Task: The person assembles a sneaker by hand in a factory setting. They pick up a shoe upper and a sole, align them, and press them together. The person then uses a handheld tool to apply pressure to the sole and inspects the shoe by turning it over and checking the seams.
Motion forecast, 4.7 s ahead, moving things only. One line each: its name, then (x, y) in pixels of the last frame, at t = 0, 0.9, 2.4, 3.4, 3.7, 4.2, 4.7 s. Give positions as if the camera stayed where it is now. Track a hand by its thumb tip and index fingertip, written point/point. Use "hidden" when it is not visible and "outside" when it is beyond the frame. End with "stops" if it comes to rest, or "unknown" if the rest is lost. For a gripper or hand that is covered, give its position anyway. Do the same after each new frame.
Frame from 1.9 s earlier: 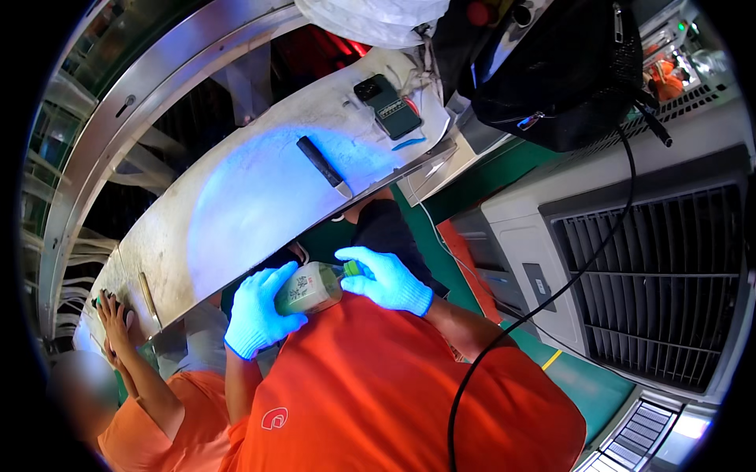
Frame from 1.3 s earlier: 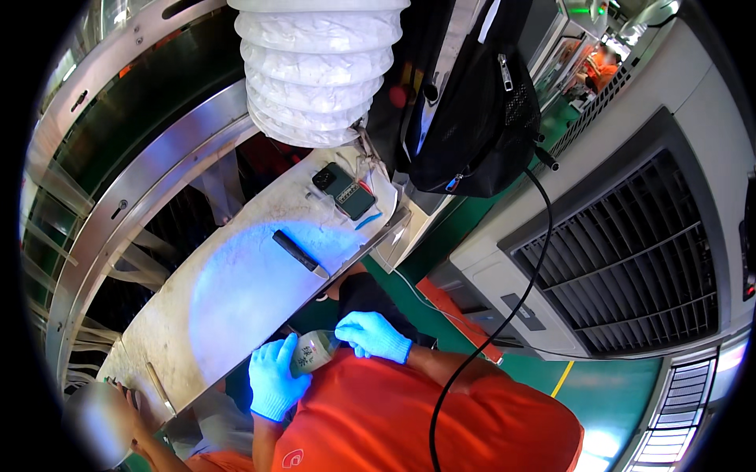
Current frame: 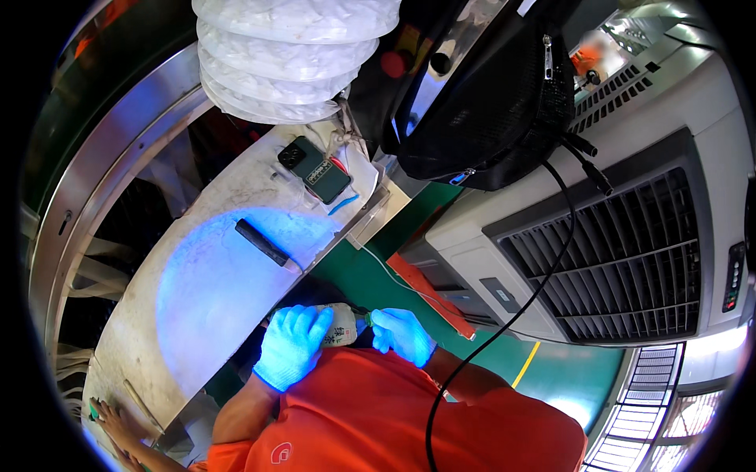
green-capped plastic drink bottle: (332, 323) (384, 311) (425, 281) stops
left hand: (316, 348)/(328, 312) (378, 323)/(400, 302) (207, 275)/(195, 267) (209, 277)/(201, 267) stops
right hand: (376, 316)/(376, 328) (431, 312)/(428, 323) (436, 282)/(436, 291) (425, 288)/(434, 281) (424, 280)/(434, 276) (426, 280)/(436, 275) (441, 271)/(444, 276)

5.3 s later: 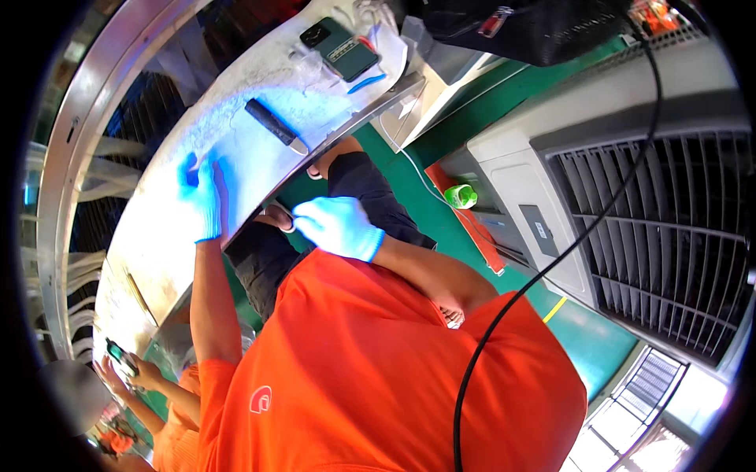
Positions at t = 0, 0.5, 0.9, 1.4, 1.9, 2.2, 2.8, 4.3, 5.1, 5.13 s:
left hand: (206, 163)/(198, 158) (190, 179)/(186, 173) (200, 144)/(199, 145) (197, 148)/(197, 151) (194, 145)/(198, 150) (200, 130)/(201, 133) (200, 132)/(201, 132) (194, 134)/(192, 136) (205, 151)/(197, 149) (205, 151)/(198, 149)
right hand: (300, 222)/(302, 212) (250, 169)/(252, 164) (254, 161)/(255, 151) (311, 98)/(304, 79) (281, 100)/(276, 79) (291, 100)/(285, 76) (289, 99)/(284, 77) (270, 108)/(269, 84) (242, 120)/(240, 104) (242, 120)/(240, 104)

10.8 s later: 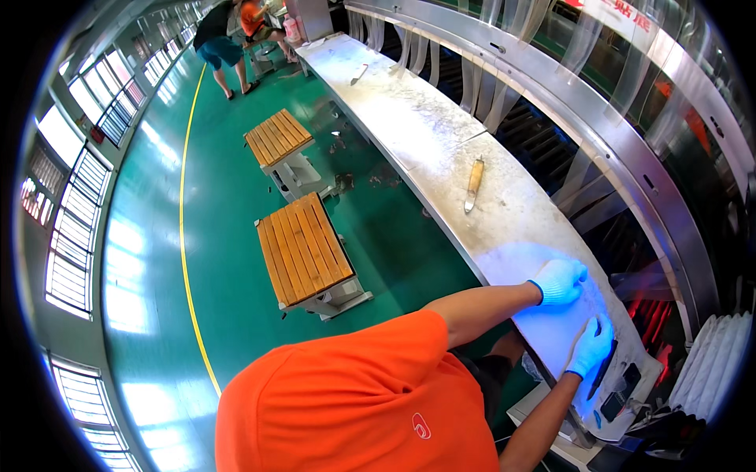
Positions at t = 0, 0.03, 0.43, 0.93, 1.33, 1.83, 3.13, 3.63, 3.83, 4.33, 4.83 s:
left hand: (576, 288)/(578, 280) (576, 288)/(578, 280) (576, 289)/(578, 281) (576, 288)/(578, 281) (576, 288)/(579, 280) (576, 288)/(578, 281) (573, 289)/(574, 278) (658, 277)/(669, 264) (716, 276)/(726, 264) (719, 295)/(725, 286) (717, 266)/(721, 256)
right hand: (594, 320)/(601, 316) (594, 320)/(601, 316) (595, 322)/(603, 318) (594, 321)/(601, 317) (595, 322)/(602, 317) (595, 321)/(602, 317) (585, 317)/(592, 315) (572, 309)/(578, 311) (572, 309)/(580, 306) (575, 305)/(581, 306) (582, 305)/(586, 306)

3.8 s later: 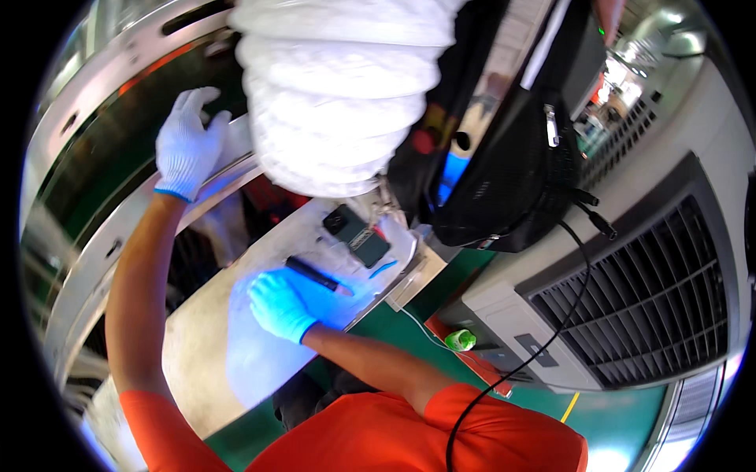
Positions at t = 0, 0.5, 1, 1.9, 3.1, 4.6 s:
black and white sneaker upper: hidden hidden hidden hidden (239, 252) (226, 382)
white and pink shoe sole: hidden hidden hidden (144, 136) (144, 136) (282, 332)
left hand: (221, 114)/(215, 92) (280, 78)/(276, 65) (245, 83)/(239, 74) (299, 199)/(296, 190) (220, 256)/(223, 251) (258, 396)/(217, 390)
right hand: (258, 306)/(255, 295) (250, 309)/(252, 300) (250, 300)/(252, 294) (252, 304)/(255, 295) (256, 296)/(260, 297) (324, 386)/(313, 379)

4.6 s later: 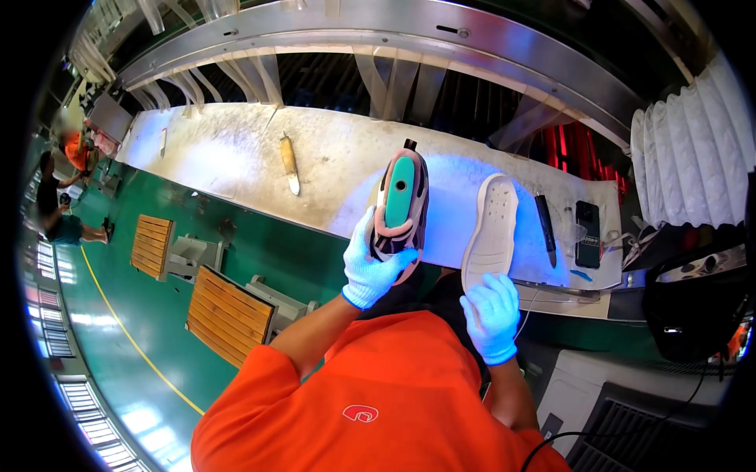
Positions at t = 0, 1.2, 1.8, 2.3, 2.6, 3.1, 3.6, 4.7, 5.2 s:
black and white sneaker upper: (399, 212) (473, 230) (491, 240) (482, 257) (475, 270) (475, 272) (477, 271) (476, 264) (471, 267)
white and pink shoe sole: (491, 234) (521, 278) (488, 299) (478, 314) (464, 327) (467, 330) (470, 328) (471, 325) (444, 333)
left hand: (409, 250)/(384, 209) (462, 248)/(468, 205) (489, 263)/(491, 218) (456, 312)/(468, 296) (455, 343)/(446, 320) (464, 344)/(446, 329) (470, 336)/(448, 326) (472, 333)/(448, 321) (443, 322)/(453, 291)
right hand: (464, 300)/(473, 288) (521, 299)/(545, 280) (522, 303)/(528, 267) (496, 318)/(511, 295) (466, 338)/(489, 323) (461, 339)/(478, 334) (473, 337)/(486, 329) (471, 329)/(495, 307) (432, 332)/(473, 299)

